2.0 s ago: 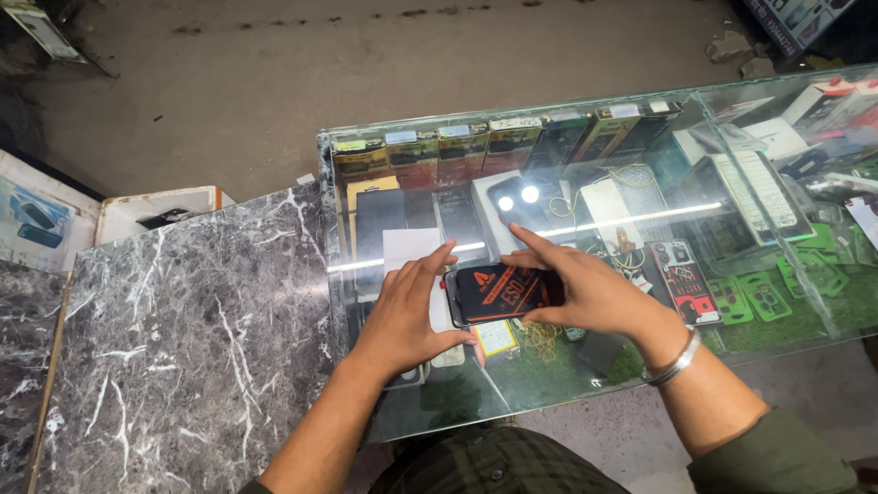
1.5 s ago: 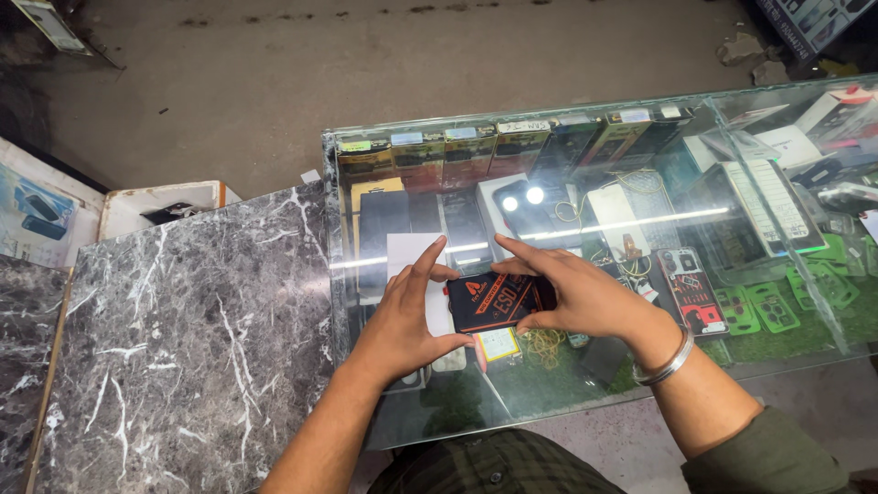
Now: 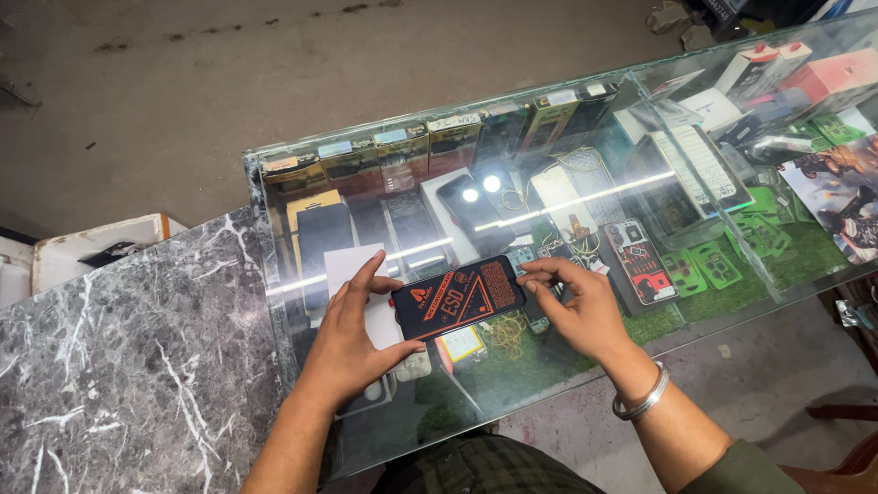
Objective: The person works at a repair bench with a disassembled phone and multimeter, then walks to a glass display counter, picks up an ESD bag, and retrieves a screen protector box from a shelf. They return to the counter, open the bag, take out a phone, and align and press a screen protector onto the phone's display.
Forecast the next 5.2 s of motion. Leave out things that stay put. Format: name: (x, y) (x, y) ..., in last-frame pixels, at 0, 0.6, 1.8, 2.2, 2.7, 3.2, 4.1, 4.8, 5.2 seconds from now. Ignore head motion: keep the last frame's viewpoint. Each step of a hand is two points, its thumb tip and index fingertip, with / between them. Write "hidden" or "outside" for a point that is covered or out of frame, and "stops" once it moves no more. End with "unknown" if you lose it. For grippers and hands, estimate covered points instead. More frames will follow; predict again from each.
black smartphone: (458, 299) (456, 299) (459, 305) (455, 301) (435, 310) (416, 315) (436, 308) (442, 304) (452, 302)
glass screen protector: (458, 298) (456, 298) (459, 302) (458, 297) (491, 336) (450, 352) (519, 348) (623, 374) (688, 459)
black and orange ESD backing sheet: (458, 298) (456, 298) (459, 302) (458, 297) (491, 336) (450, 352) (519, 348) (623, 374) (688, 459)
clear printed plastic film: hidden hidden hidden hidden (424, 312) (434, 307) (450, 299) (527, 297) (581, 320)
left hand: (423, 355)/(380, 251) (420, 355)/(384, 254) (423, 365)/(386, 257) (416, 362)/(381, 256) (413, 353)/(363, 251) (412, 353)/(348, 247) (410, 357)/(369, 255) (412, 358)/(374, 258) (411, 359)/(380, 264)
right hand: (533, 285)/(526, 264) (532, 284)/(523, 265) (513, 261)/(501, 254) (480, 294)/(464, 257) (427, 283)/(412, 280) (393, 307)/(382, 303) (463, 299)/(454, 295) (575, 303)/(566, 297) (653, 366)/(647, 353)

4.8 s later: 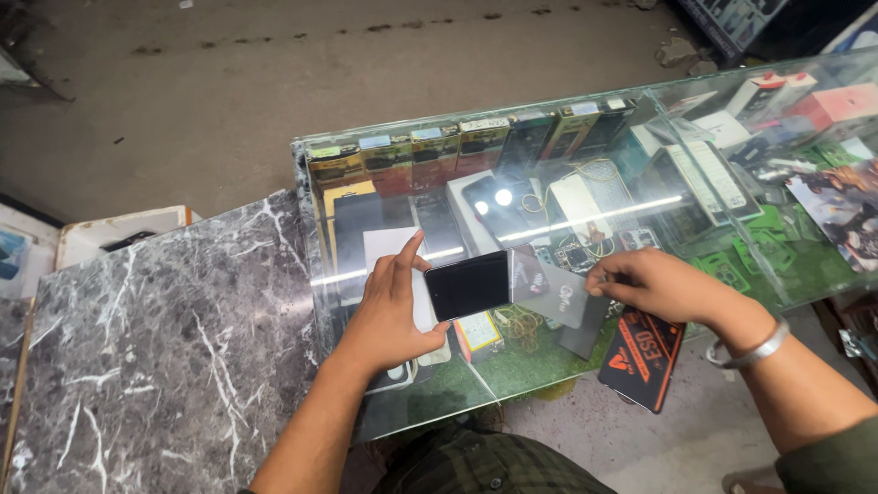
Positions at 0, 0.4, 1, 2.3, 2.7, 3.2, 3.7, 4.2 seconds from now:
glass screen protector: (642, 357) (703, 437) outside (620, 246) (619, 244) (584, 362) (561, 346) (558, 347)
black and orange ESD backing sheet: (642, 357) (703, 437) outside (620, 246) (619, 244) (584, 362) (561, 346) (566, 348)
clear printed plastic film: (549, 288) (599, 312) (676, 385) hidden hidden hidden hidden hidden
left hand: (444, 331)/(417, 234) (443, 332)/(422, 241) (440, 326)/(417, 247) (418, 278)/(387, 245) (411, 279)/(387, 244) (512, 364)/(515, 354) (492, 343)/(483, 329) (550, 345)/(516, 334)
right hand: (598, 290)/(588, 286) (670, 350)/(665, 340) (827, 493)/(821, 481) (631, 255)/(619, 258) (634, 256)/(620, 253) (610, 348)/(589, 327) (605, 387)/(581, 311) (576, 382)/(567, 308)

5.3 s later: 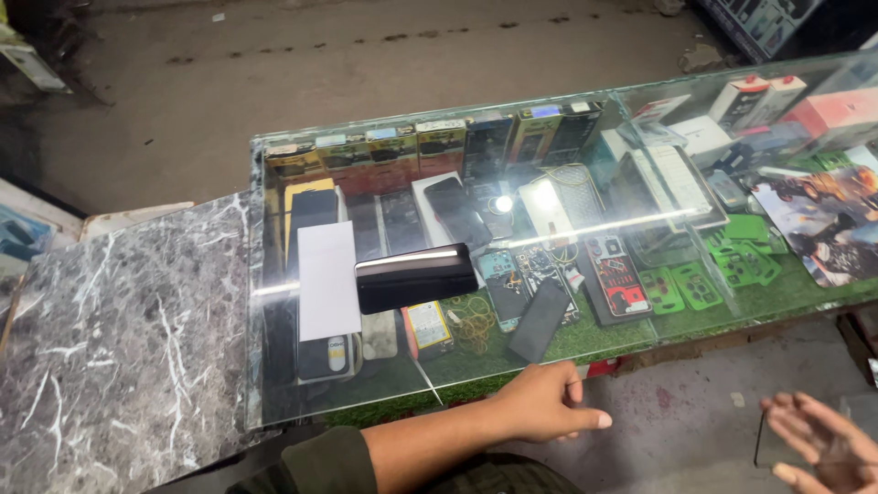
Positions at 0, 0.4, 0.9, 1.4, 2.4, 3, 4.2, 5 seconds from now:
glass screen protector: (803, 442) (506, 280) (403, 268) stops
left hand: (602, 422)/(567, 404) (430, 382)/(400, 379) (353, 320)/(322, 234) (357, 321)/(329, 232) stops
right hand: (777, 453)/(783, 389) (539, 326)/(540, 232) (452, 290)/(440, 209) (447, 290)/(442, 213) (444, 290)/(440, 217) (444, 292)/(437, 220) stops

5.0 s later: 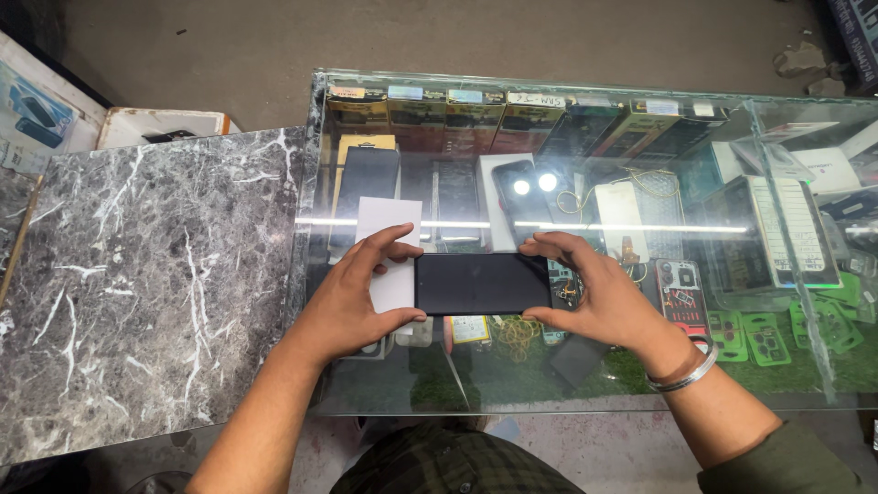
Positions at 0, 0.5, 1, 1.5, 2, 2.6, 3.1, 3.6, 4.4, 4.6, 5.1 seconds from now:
glass screen protector: (484, 284) (484, 281) (483, 281) (481, 281) (483, 281) (481, 282) (464, 284) (473, 290) (484, 291) stops
left hand: (422, 322)/(409, 225) (424, 317)/(411, 221) (424, 317)/(409, 223) (423, 318)/(408, 224) (424, 317)/(409, 222) (423, 328)/(419, 229) (421, 325)/(417, 231) (423, 328)/(421, 239) (425, 326)/(421, 245) (427, 327)/(423, 244) (427, 327)/(419, 253)
right hand: (528, 321)/(537, 235) (528, 318)/(537, 234) (528, 319)/(535, 235) (526, 319)/(533, 238) (530, 318)/(537, 235) (557, 282)/(578, 241) (467, 301)/(454, 281) (496, 302)/(484, 288) (574, 326)/(558, 309) (580, 327)/(564, 310) (541, 327)/(527, 310)

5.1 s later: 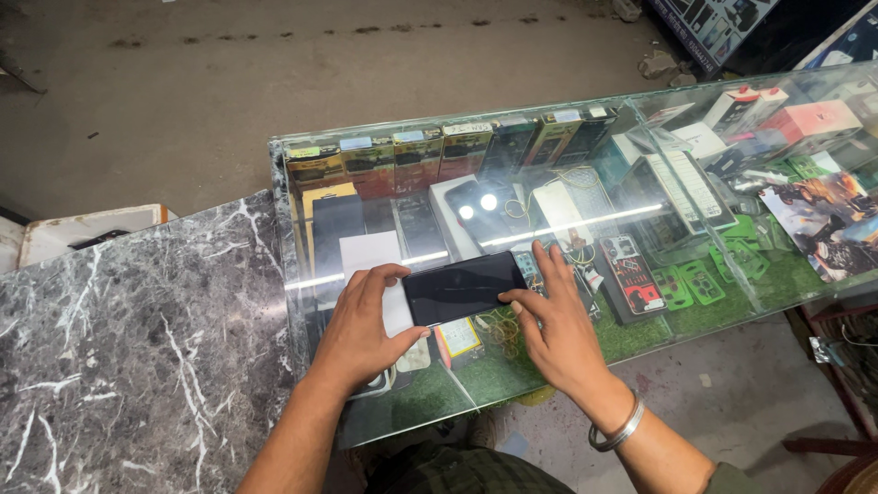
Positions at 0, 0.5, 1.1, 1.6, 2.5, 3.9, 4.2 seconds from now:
black smartphone: (465, 288) (468, 288) (470, 289) (471, 291) (471, 291) (482, 262) (431, 269)
glass screen protector: (465, 288) (468, 288) (471, 290) (472, 291) (472, 292) (484, 263) (433, 269)
left hand: (425, 335)/(402, 273) (425, 337)/(403, 286) (426, 339)/(405, 292) (428, 342)/(406, 277) (428, 343)/(407, 277) (440, 308)/(403, 255) (447, 295)/(431, 259)
right hand: (518, 307)/(503, 297) (528, 308)/(514, 299) (542, 298)/(553, 262) (522, 304)/(549, 237) (514, 305)/(551, 240) (510, 312)/(516, 271) (476, 314)/(483, 271)

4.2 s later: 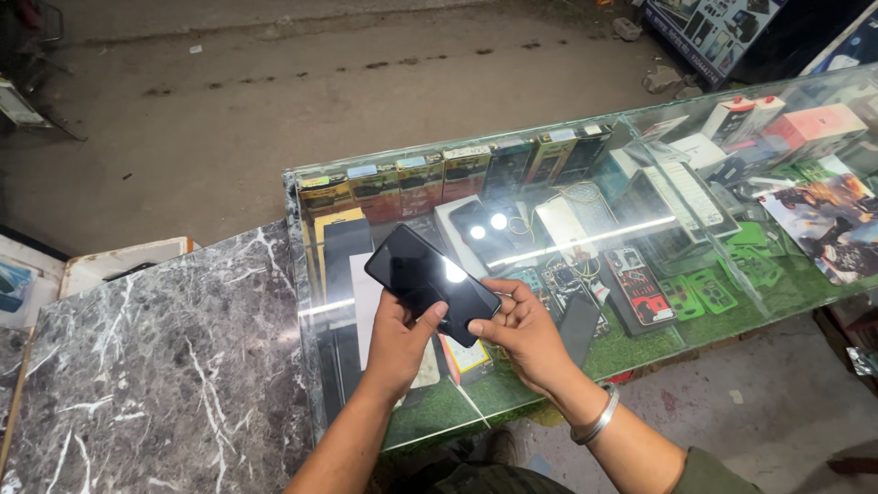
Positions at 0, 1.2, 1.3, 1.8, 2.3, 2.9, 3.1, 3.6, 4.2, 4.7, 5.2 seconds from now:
black smartphone: (432, 284) (427, 286) (429, 289) (430, 292) (441, 304) (447, 309) (451, 310) (457, 318) (458, 320) (456, 323) (457, 331)
glass screen protector: (432, 284) (427, 286) (429, 289) (430, 292) (441, 304) (447, 309) (451, 310) (457, 318) (458, 320) (456, 323) (457, 331)
left hand: (445, 308)/(430, 274) (435, 304)/(422, 271) (435, 306)/(422, 273) (434, 306)/(424, 275) (438, 317)/(436, 280) (441, 320)/(439, 280) (446, 323)/(445, 286) (449, 332)/(453, 285) (450, 330)/(457, 292) (446, 335)/(458, 292) (448, 333)/(465, 296)
right hand: (476, 326)/(482, 285) (483, 305)/(470, 293) (483, 303)/(471, 300) (485, 308)/(469, 293) (482, 292)/(486, 317) (482, 309)/(470, 299) (482, 302)/(477, 305) (493, 265)/(481, 277) (480, 273)/(472, 246) (509, 232)/(502, 235) (465, 276)/(453, 253)

